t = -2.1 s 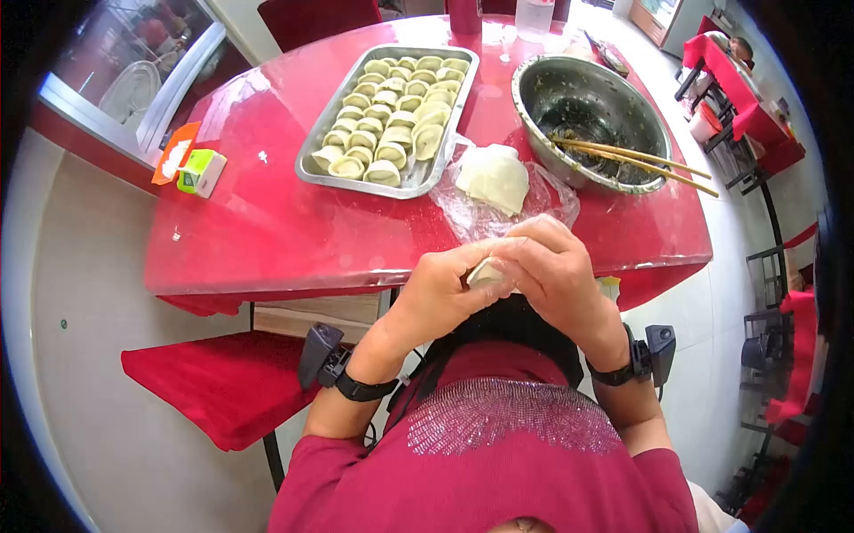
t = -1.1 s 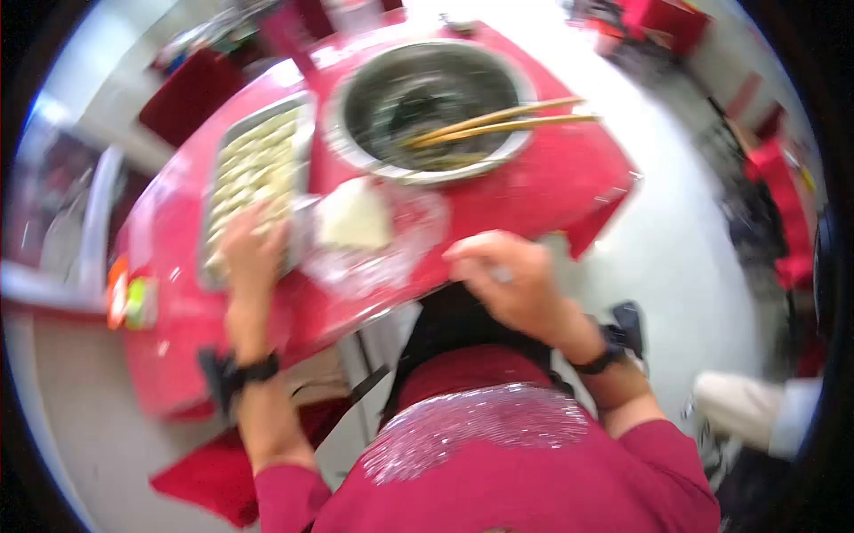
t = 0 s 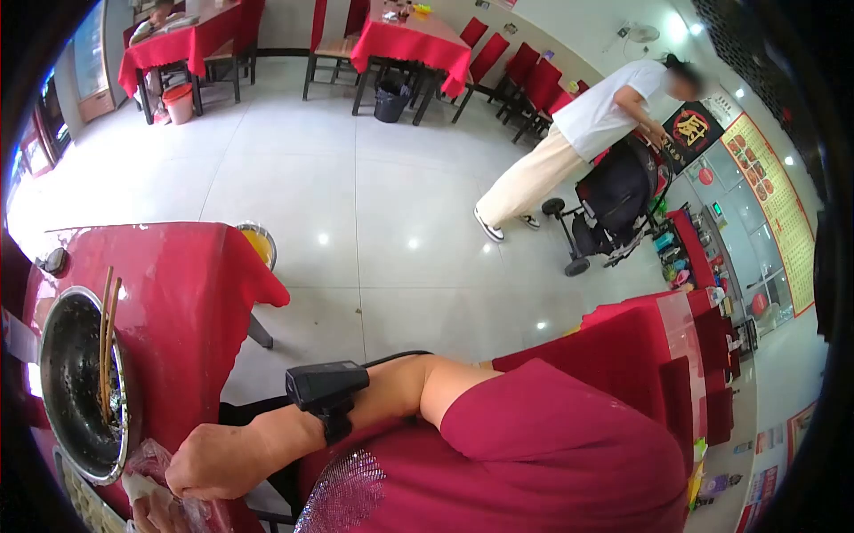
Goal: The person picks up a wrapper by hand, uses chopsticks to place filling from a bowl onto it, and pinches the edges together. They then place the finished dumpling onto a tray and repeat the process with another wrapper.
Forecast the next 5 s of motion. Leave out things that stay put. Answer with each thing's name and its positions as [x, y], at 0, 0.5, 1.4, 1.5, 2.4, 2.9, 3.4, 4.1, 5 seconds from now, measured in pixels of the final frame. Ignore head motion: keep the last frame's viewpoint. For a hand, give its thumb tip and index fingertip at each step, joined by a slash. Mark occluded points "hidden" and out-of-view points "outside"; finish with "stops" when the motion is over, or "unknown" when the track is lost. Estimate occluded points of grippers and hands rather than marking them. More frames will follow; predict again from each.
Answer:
square dumpling wrapper: [137, 489] outside outside outside [142, 512] [144, 507] [149, 503] [141, 512] outside
pair of wooden chopsticks: [107, 344] [107, 344] [107, 344] [107, 344] [81, 318] [98, 336] [121, 359] [110, 414] [104, 399]
left hand: [166, 502]/[153, 496] outside outside outside [137, 513]/[128, 492] [142, 513]/[136, 489] [148, 511]/[137, 482] [146, 523]/[122, 490] outside/[153, 516]
right hand: [198, 499]/[195, 491] [191, 517]/[183, 510] [116, 388]/[124, 389] [106, 347]/[107, 334] [52, 289]/[58, 296] [65, 266]/[74, 284] [97, 273]/[98, 294] [78, 292]/[80, 327] [117, 342]/[124, 348]

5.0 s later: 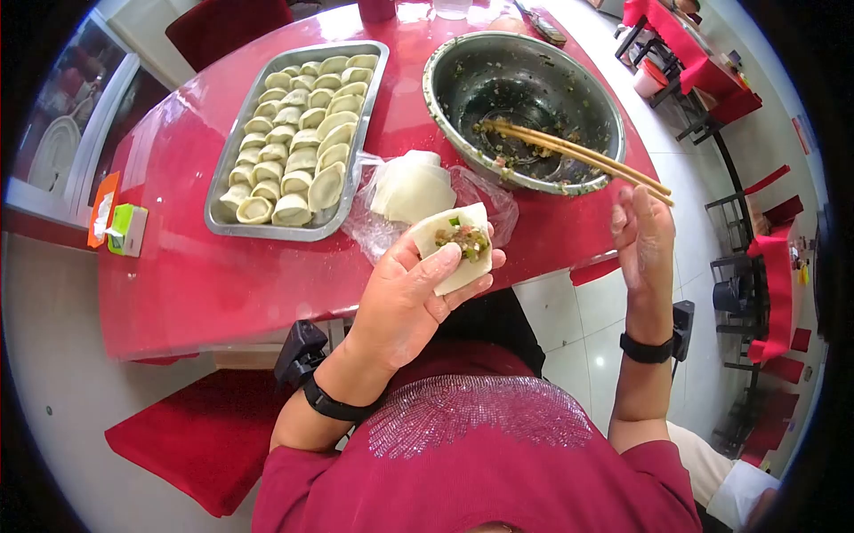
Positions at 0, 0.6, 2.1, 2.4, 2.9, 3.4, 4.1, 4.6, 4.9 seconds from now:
square dumpling wrapper: [455, 248] [468, 311] [455, 317] [461, 324] [474, 331] [470, 332] [471, 347] [466, 340] [462, 320]
left hand: [454, 252]/[467, 217] [455, 298]/[484, 278] [452, 313]/[475, 290] [455, 323]/[475, 293] [472, 349]/[478, 305] [461, 341]/[463, 310] [469, 356]/[471, 335] [464, 338]/[466, 323] [443, 319]/[451, 302]
right hand: [642, 184]/[628, 185] [492, 315]/[496, 303] [485, 340]/[474, 329] [477, 330]/[486, 320] [480, 339]/[499, 302] [483, 345]/[496, 325] [480, 353]/[487, 328] [475, 345]/[490, 326] [478, 332]/[486, 310]

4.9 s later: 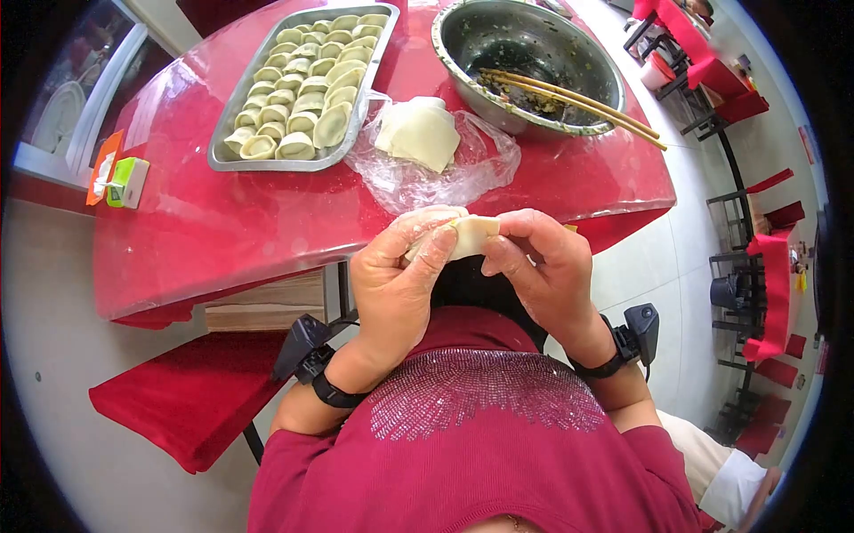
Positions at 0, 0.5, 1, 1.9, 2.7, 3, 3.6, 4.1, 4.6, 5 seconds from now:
square dumpling wrapper: [466, 236] [419, 236] [428, 238] [425, 266] [415, 269] [418, 268] [417, 257] [425, 252] [454, 200] [436, 187]
left hand: [446, 232]/[454, 217] [408, 233]/[409, 212] [394, 232]/[391, 226] [410, 257]/[406, 237] [390, 253]/[379, 251] [419, 257]/[407, 238] [414, 267]/[402, 210] [401, 266]/[405, 223] [426, 221]/[417, 208] [423, 208]/[434, 210]
right hand: [481, 250]/[490, 226] [440, 224]/[443, 212] [454, 230]/[458, 217] [447, 255]/[456, 238] [444, 262]/[447, 246] [443, 261]/[444, 245] [450, 254]/[451, 237] [459, 259]/[457, 237] [465, 217]/[469, 223] [447, 191]/[432, 189]

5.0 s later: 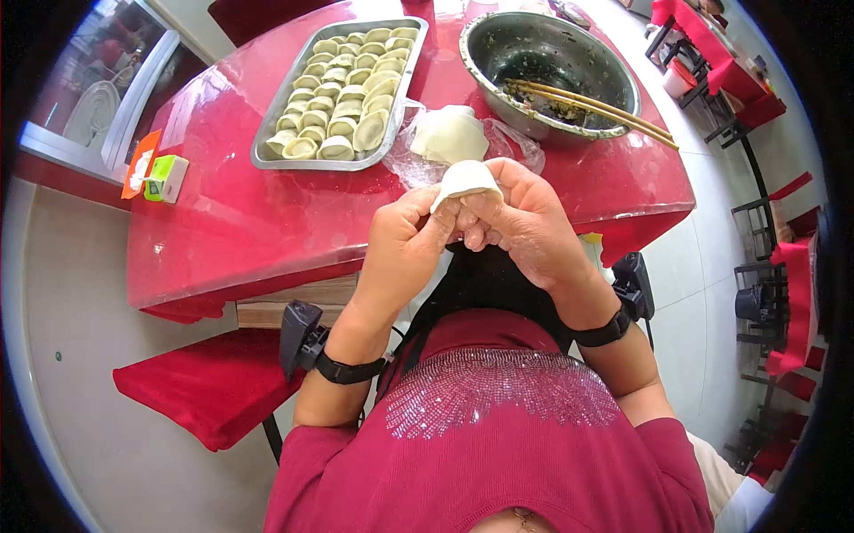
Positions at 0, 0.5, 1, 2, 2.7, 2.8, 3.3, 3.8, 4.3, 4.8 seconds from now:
square dumpling wrapper: [467, 181] [470, 194] [452, 200] [441, 213] [394, 185] [346, 149] [370, 148] [359, 151] stops
square dumpling wrapper: hidden hidden hidden hidden hidden hidden hidden [467, 140] [470, 139] [490, 134]
pair of wooden chopsticks: [595, 107] [595, 107] [595, 107] [595, 107] [595, 107] [595, 107] [595, 107] [595, 107] [600, 111] [664, 109]
left hand: [455, 201]/[465, 205] [462, 222]/[479, 213] [436, 208]/[441, 210] [438, 209]/[442, 186] [390, 186]/[381, 159] [355, 149]/[346, 132] [375, 137]/[367, 133] [447, 127]/[445, 112] [456, 131]/[450, 111] [477, 123]/[470, 113]
right hand: [477, 185]/[464, 184] [461, 198]/[447, 205] [449, 218]/[450, 181] [451, 228]/[452, 194] [462, 231]/[467, 187] [477, 226]/[483, 181] [509, 227]/[509, 205] [571, 171]/[567, 165] [646, 119]/[645, 108] [710, 104]/[697, 100]

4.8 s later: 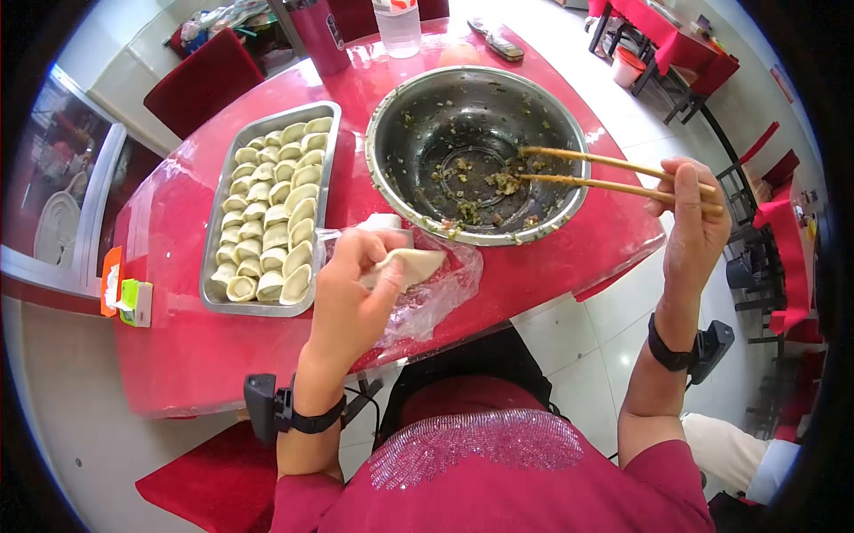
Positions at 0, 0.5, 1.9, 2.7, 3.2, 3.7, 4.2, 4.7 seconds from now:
square dumpling wrapper: [411, 265] [357, 201] [384, 288] stops
pair of wooden chopsticks: [618, 177] [609, 156] [588, 193] [588, 222] [595, 261] [649, 248] [546, 303] [558, 233]
steel mixing bowl: [478, 155] [478, 155] [478, 155] [476, 148] [474, 137] [461, 130] [447, 121] [436, 105]
left hand: [392, 260]/[382, 252] [326, 202]/[335, 177] [351, 173]/[367, 173] [377, 221]/[381, 198] [363, 226]/[354, 211] [356, 226]/[346, 219] [346, 220]/[339, 212] [345, 221]/[340, 204]
right hand: [679, 167]/[661, 160] [672, 143]/[655, 146] [644, 183]/[620, 181] [642, 228]/[623, 220] [666, 281]/[648, 268] [714, 291]/[697, 276] [604, 335]/[595, 322] [630, 282]/[609, 264]

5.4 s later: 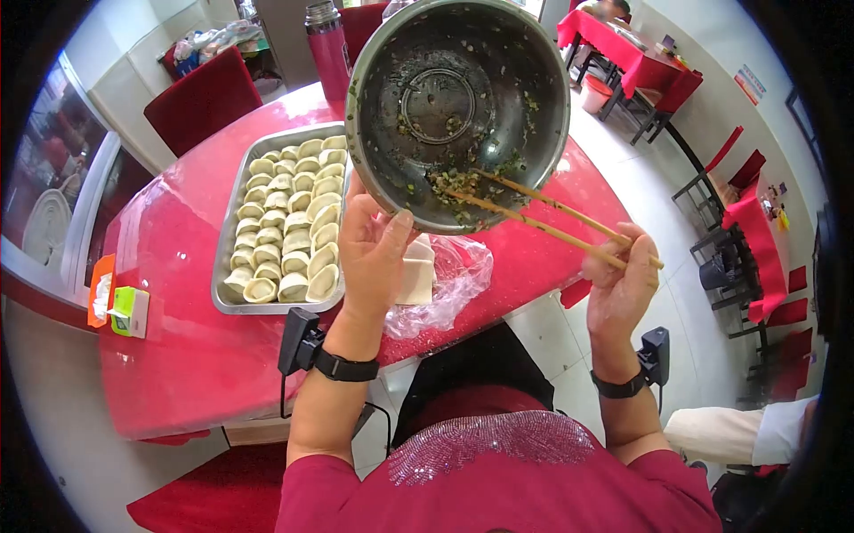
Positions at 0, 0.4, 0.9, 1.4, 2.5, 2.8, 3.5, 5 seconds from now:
square dumpling wrapper: [412, 281] [412, 281] [412, 281] [412, 281] [412, 281] [417, 281] [494, 221] [493, 170]
pair of wooden chopsticks: [551, 221] [543, 213] [547, 216] [540, 214] [592, 204] [596, 202] [600, 210] [627, 210]
steel mixing bowl: [456, 115] [439, 107] [465, 121] [493, 141] [509, 163] stops
left hand: [405, 212]/[398, 202] [399, 212]/[388, 212] [408, 213]/[401, 201] [431, 223]/[426, 217] [411, 213]/[410, 216] [399, 274]/[398, 256] [481, 213]/[487, 197] [492, 184]/[485, 147]
right hand: [652, 239]/[623, 225] [625, 229]/[598, 222] [620, 221]/[597, 218] [616, 219]/[595, 215] [663, 230]/[650, 225] [665, 232]/[651, 226] [675, 227]/[661, 224] [704, 254]/[678, 237]

